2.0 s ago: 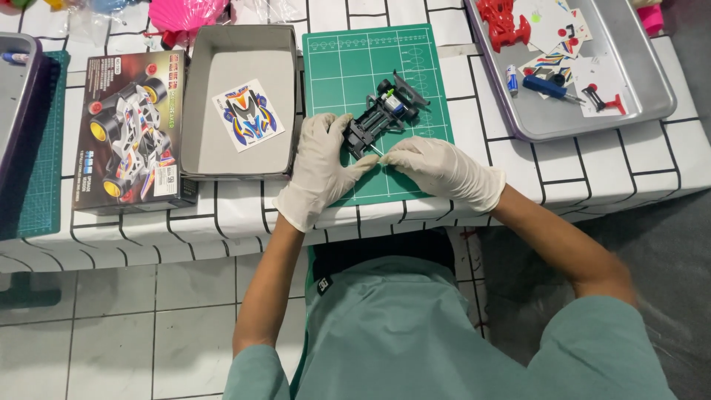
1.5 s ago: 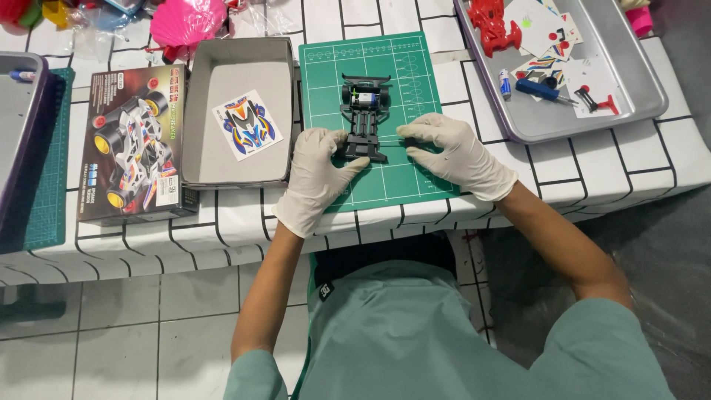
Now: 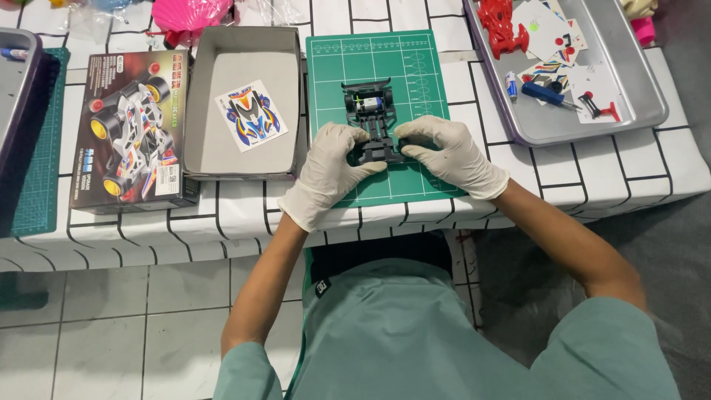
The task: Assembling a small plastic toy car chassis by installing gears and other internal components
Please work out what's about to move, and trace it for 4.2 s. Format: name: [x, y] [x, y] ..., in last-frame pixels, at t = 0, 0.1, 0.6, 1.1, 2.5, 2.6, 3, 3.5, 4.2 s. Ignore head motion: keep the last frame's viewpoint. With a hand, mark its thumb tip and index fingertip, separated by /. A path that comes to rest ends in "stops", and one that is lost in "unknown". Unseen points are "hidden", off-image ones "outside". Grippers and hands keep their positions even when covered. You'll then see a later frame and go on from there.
black toy car chassis: [372, 122] [375, 122] [370, 122] [367, 123] [421, 109] [428, 110] [428, 111] [418, 113] [421, 114]
black wheel with metal axle: [404, 143] [405, 144] [401, 145] [401, 143] [432, 95] [434, 96] [437, 98] [436, 102] [433, 102]
left hand: [384, 170]/[367, 138] [384, 170]/[366, 138] [382, 167]/[365, 138] [383, 163]/[364, 136] [423, 114]/[421, 103] [426, 117]/[423, 109] [426, 117]/[422, 115] [418, 117]/[417, 106] [416, 121]/[416, 111]
right hand: [401, 148]/[396, 131] [402, 148]/[398, 130] [403, 148]/[398, 143] [397, 148]/[395, 132] [430, 109]/[434, 99] [427, 107]/[433, 94] [423, 106]/[433, 103] [428, 107]/[436, 100] [421, 107]/[429, 98]

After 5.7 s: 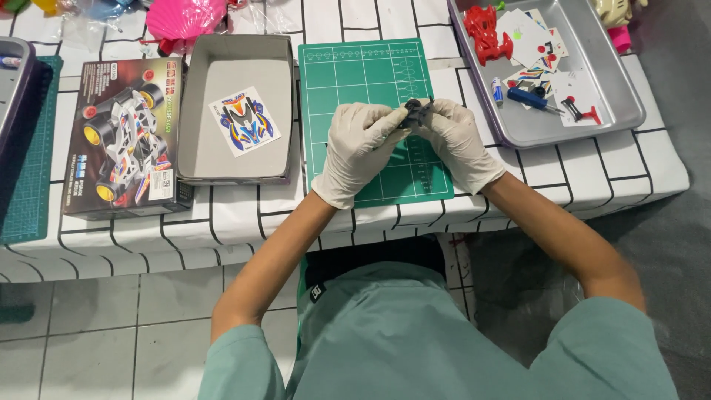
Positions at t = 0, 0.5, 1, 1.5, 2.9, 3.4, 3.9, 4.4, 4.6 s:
black toy car chassis: [411, 116] [389, 115] [394, 115] [381, 136] [384, 128] stops
small black wheel: [539, 91] [539, 91] [539, 91] hidden [406, 96] stops
black wheel with metal axle: [413, 106] [405, 138] hidden hidden [360, 101] stops
left hand: [406, 121]/[407, 110] [369, 160]/[380, 130] [372, 147]/[372, 130] [342, 123]/[367, 99] [371, 99]/[369, 84] [365, 99]/[361, 91] [370, 103]/[358, 84] stops
right hand: [411, 113]/[411, 107] [431, 137]/[405, 131] [455, 106]/[429, 97] [551, 79]/[542, 78] [406, 98]/[407, 96] [408, 98]/[412, 98] [413, 98]/[415, 97] [405, 100]/[408, 98] [406, 100]/[410, 98]

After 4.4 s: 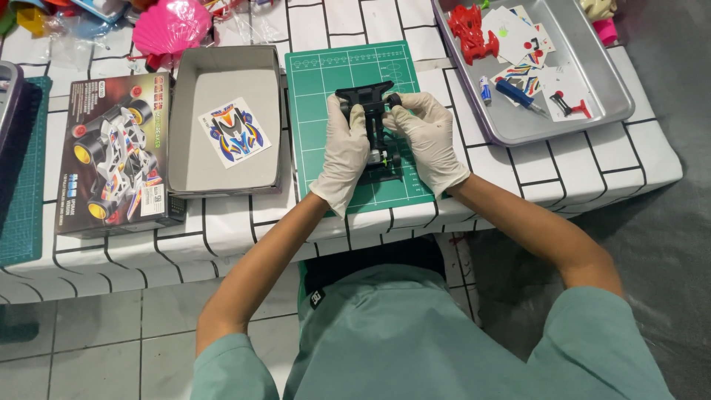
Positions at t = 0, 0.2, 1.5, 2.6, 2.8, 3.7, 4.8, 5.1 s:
black toy car chassis: [374, 130] [375, 130] [353, 133] [366, 96] [367, 94] [370, 118] [363, 129] [362, 132]
small black gear cover: [561, 104] [561, 104] [561, 104] [561, 104] [561, 104] hidden [355, 130] [354, 133]
small black wheel: [393, 101] [394, 102] [366, 100] hidden hidden [352, 95] hidden hidden
black wheel with metal axle: [345, 108] [346, 108] [326, 113] hidden hidden hidden hidden hidden
left hand: [359, 108]/[346, 92] [359, 109]/[348, 93] [314, 86]/[377, 95] [322, 81]/[362, 81] [352, 90]/[363, 86] [358, 109]/[324, 100] [364, 148]/[343, 102] [364, 149]/[341, 104]
right hand: [389, 105]/[392, 103] [390, 105]/[395, 103] [394, 89]/[389, 89] [347, 118]/[374, 63] [350, 116]/[373, 61] [551, 74]/[538, 72] [361, 133]/[347, 111] [362, 138]/[345, 111]

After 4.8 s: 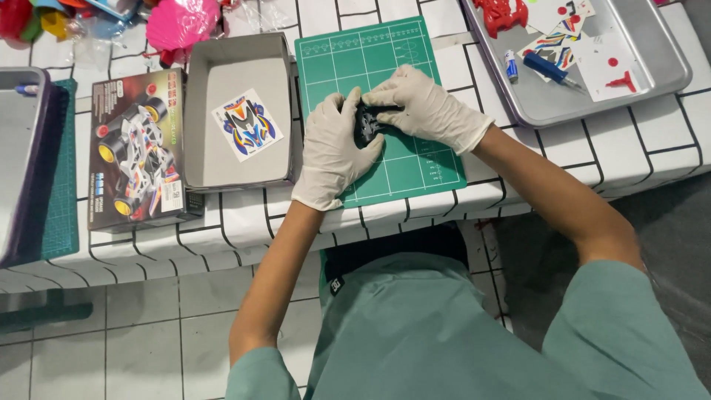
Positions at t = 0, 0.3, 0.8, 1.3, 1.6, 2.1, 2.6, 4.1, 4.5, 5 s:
black toy car chassis: [380, 118] [378, 121] [380, 119] [384, 120] [385, 117] [384, 123] [382, 119] [397, 116] [372, 119] [372, 119]
red car body shell: [502, 13] [502, 13] [502, 13] [502, 13] [502, 13] [502, 13] [502, 13] outside [438, 37] [408, 77]
left hand: [381, 138]/[358, 91] [381, 138]/[356, 93] [383, 140]/[353, 93] [387, 142]/[354, 95] [387, 142]/[354, 95] [387, 144]/[354, 97] [387, 142]/[354, 94] [394, 128]/[359, 80] [425, 61]/[397, 36] [388, 76]/[397, 41]
right hand: [378, 122]/[362, 100] [379, 127]/[361, 99] [383, 125]/[369, 103] [381, 133]/[370, 107] [388, 123]/[374, 99] [387, 133]/[372, 105] [386, 125]/[374, 105] outside [444, 74]/[454, 52] [625, 66]/[647, 76]

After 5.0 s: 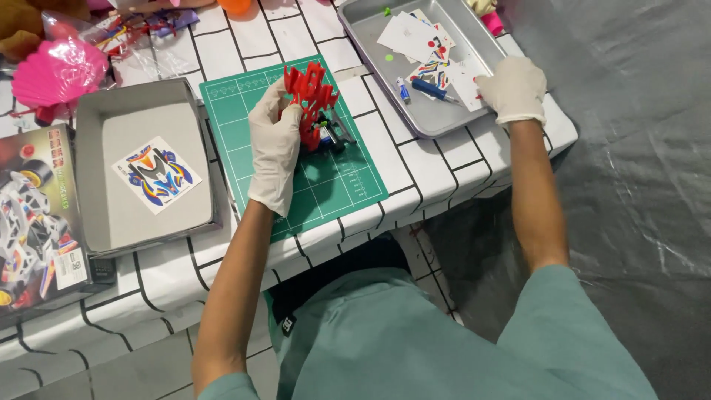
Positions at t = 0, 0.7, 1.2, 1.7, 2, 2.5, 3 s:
red car body shell: [310, 102] [313, 128] [339, 157] [330, 148] [328, 147] [328, 158] [325, 154]
small red T-shaped part: [487, 83] [488, 67] [442, 61] [353, 130] [347, 129] [355, 144] [351, 144]
left hand: [293, 105]/[295, 73] [324, 118]/[312, 127] [343, 151]/[340, 145] [341, 147]/[335, 145] [349, 150]/[335, 150] [347, 156]/[334, 160] [345, 149]/[337, 145]
right hand: [482, 79]/[499, 85] [495, 62]/[481, 52] [440, 55]/[440, 44] [349, 127]/[353, 118] [343, 128]/[346, 118] [338, 152]/[335, 123] [339, 151]/[331, 122]

